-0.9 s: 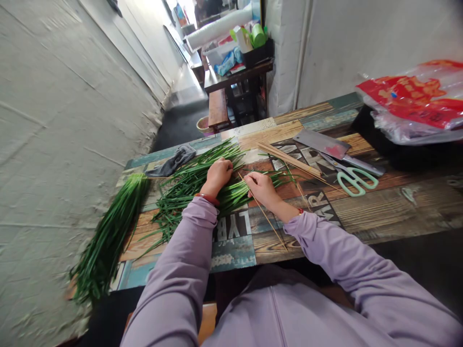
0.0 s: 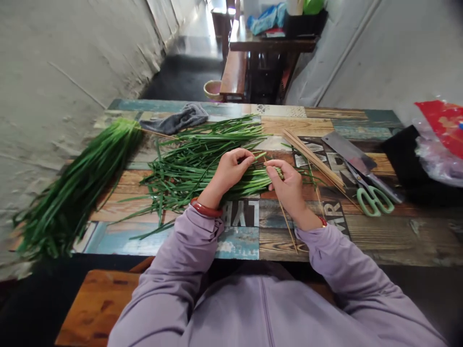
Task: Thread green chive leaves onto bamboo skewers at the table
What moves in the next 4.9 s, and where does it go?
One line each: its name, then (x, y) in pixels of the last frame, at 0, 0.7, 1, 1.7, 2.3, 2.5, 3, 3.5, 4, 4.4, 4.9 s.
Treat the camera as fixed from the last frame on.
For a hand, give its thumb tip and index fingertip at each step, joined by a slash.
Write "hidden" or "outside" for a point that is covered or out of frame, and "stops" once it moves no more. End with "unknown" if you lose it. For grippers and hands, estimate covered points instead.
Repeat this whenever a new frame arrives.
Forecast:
green chive stalk: (255, 157) (257, 161) (257, 161) (258, 164) (257, 163) (258, 163) (258, 163) (258, 165) (260, 169) hidden hidden
left hand: (253, 159)/(254, 163) (255, 163)/(259, 165) (255, 163)/(259, 166) (256, 164)/(259, 168) (255, 163)/(258, 167) (256, 164)/(259, 168) (255, 165)/(260, 167) (256, 164)/(259, 168) (258, 169)/(260, 175) (259, 171)/(260, 177) (258, 173)/(259, 176)
right hand: (267, 168)/(264, 166) (266, 173)/(259, 166) (265, 174)/(257, 166) (265, 173)/(258, 168) (264, 174)/(256, 168) (264, 174)/(257, 169) (264, 173)/(258, 169) (265, 173)/(264, 159) (263, 173)/(266, 166) (279, 162)/(266, 164) (268, 167)/(270, 179)

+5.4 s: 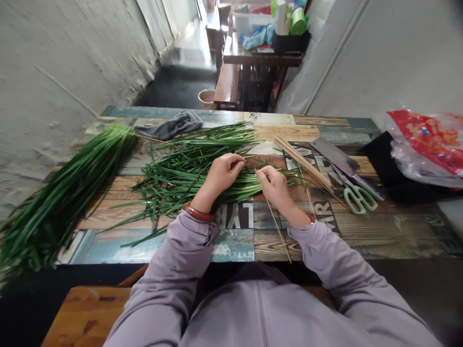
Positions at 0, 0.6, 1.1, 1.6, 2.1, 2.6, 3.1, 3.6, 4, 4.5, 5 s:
bamboo skewer: (273, 216) (274, 216) (273, 215) (274, 213) (274, 212) (275, 213) (276, 212) (275, 211) (279, 212) (273, 204) (276, 209)
green chive stalk: hidden (244, 159) (250, 164) (253, 165) (254, 166) (254, 165) (254, 168) (256, 168) hidden hidden hidden
left hand: (244, 165)/(247, 166) (241, 159)/(241, 161) (247, 166)/(251, 165) (251, 166)/(254, 169) (250, 166)/(254, 170) (250, 166)/(254, 170) (251, 169)/(255, 173) (251, 170)/(258, 170) (255, 175)/(260, 178) (253, 170)/(253, 174) (256, 174)/(257, 177)
right hand: (258, 172)/(258, 178) (258, 170)/(257, 177) (260, 172)/(257, 176) (260, 173)/(253, 169) (259, 173)/(252, 169) (259, 173)/(254, 170) (261, 172)/(260, 162) (271, 166)/(261, 164) (271, 164)/(264, 171) (265, 166)/(263, 170) (263, 174)/(265, 172)

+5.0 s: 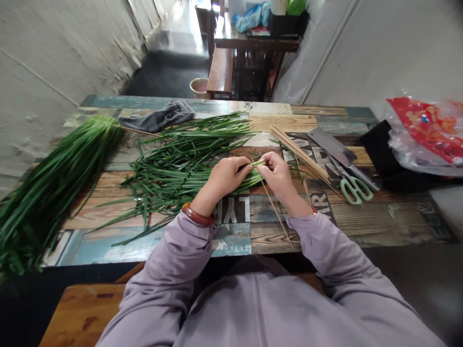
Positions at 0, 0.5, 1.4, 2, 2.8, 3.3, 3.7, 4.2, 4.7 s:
row of threaded green chives: (199, 183) (200, 183) (194, 183) (193, 180) (195, 182) (198, 182) (192, 179) (220, 176) (216, 178)
left hand: (251, 167)/(252, 170) (250, 165)/(250, 168) (248, 164)/(249, 168) (247, 162)/(248, 166) (247, 160)/(247, 167) (248, 162)/(249, 165) (236, 159)/(234, 166) (239, 144)/(239, 143) (236, 146)/(237, 145)
right hand: (259, 167)/(261, 165) (282, 148)/(282, 151) (285, 146)/(280, 154) (280, 147)/(282, 138) (251, 165)/(253, 147) (257, 156)/(255, 166) (263, 154)/(260, 162) (259, 155)/(255, 162) (259, 156)/(255, 162)

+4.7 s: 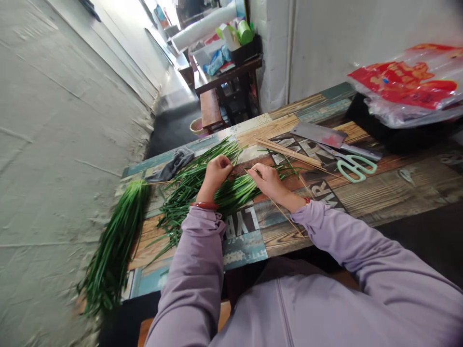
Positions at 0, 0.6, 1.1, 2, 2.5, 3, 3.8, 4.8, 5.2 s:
row of threaded green chives: (221, 200) (206, 207) (207, 211) (205, 210) (205, 211) (205, 212) (203, 213) (204, 211) (220, 203)
green chive stalk: (234, 166) (241, 172) (241, 174) (239, 174) (239, 175) (240, 177) (243, 181) hidden hidden
left hand: (231, 167)/(231, 167) (240, 175)/(243, 176) (241, 178)/(242, 179) (239, 176)/(242, 179) (239, 178)/(242, 180) (239, 180)/(242, 184) (242, 182)/(244, 187) (243, 181)/(245, 188) (229, 166)/(232, 164)
right hand: (249, 170)/(249, 175) (248, 175)/(245, 177) (247, 177)/(242, 176) (248, 178)/(241, 177) (247, 179)/(241, 178) (247, 179)/(244, 179) (245, 180)/(248, 176) (245, 180)/(248, 180) (246, 174)/(246, 176)

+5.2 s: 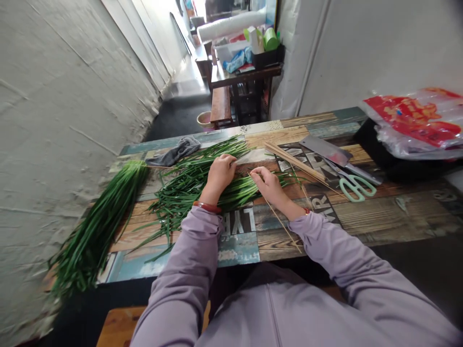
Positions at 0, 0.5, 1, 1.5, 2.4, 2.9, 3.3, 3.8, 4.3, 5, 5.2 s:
row of threaded green chives: (221, 198) (226, 196) (219, 199) (220, 202) (205, 203) stops
green chive stalk: hidden hidden (223, 171) (242, 174) (245, 175) stops
left hand: (235, 164)/(238, 162) (232, 162)/(233, 163) (216, 179)/(223, 172) (239, 177)/(238, 177) (243, 175)/(246, 178) (241, 177)/(243, 179) (241, 177)/(242, 179) (241, 177)/(242, 180) (243, 178)/(244, 181) stops

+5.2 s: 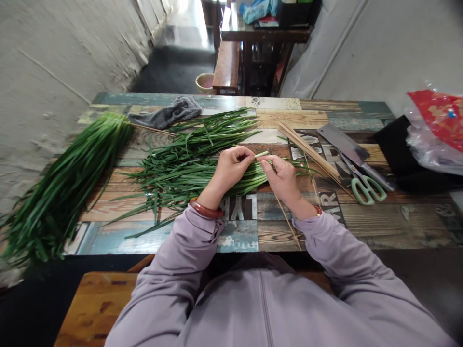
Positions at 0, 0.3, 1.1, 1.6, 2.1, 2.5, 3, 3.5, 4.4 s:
row of threaded green chives: (203, 180) (204, 180) (205, 178) (204, 177) (203, 176) (221, 174) (225, 181) (206, 179) (204, 181)
green chive stalk: hidden hidden hidden hidden hidden hidden (251, 145) (257, 152) (258, 155)
left hand: (254, 157)/(255, 162) (253, 157)/(254, 162) (254, 159)/(256, 165) (252, 157)/(250, 163) (251, 153)/(253, 156) (230, 136)/(229, 136) (245, 149)/(248, 148) (254, 154)/(257, 157) (254, 157)/(259, 159)
right hand: (262, 162)/(256, 161) (262, 161)/(257, 162) (265, 158)/(263, 157) (268, 154)/(262, 160) (268, 152)/(263, 159) (271, 150)/(265, 160) (267, 153)/(263, 159) (265, 157)/(259, 158) (266, 159)/(259, 160)

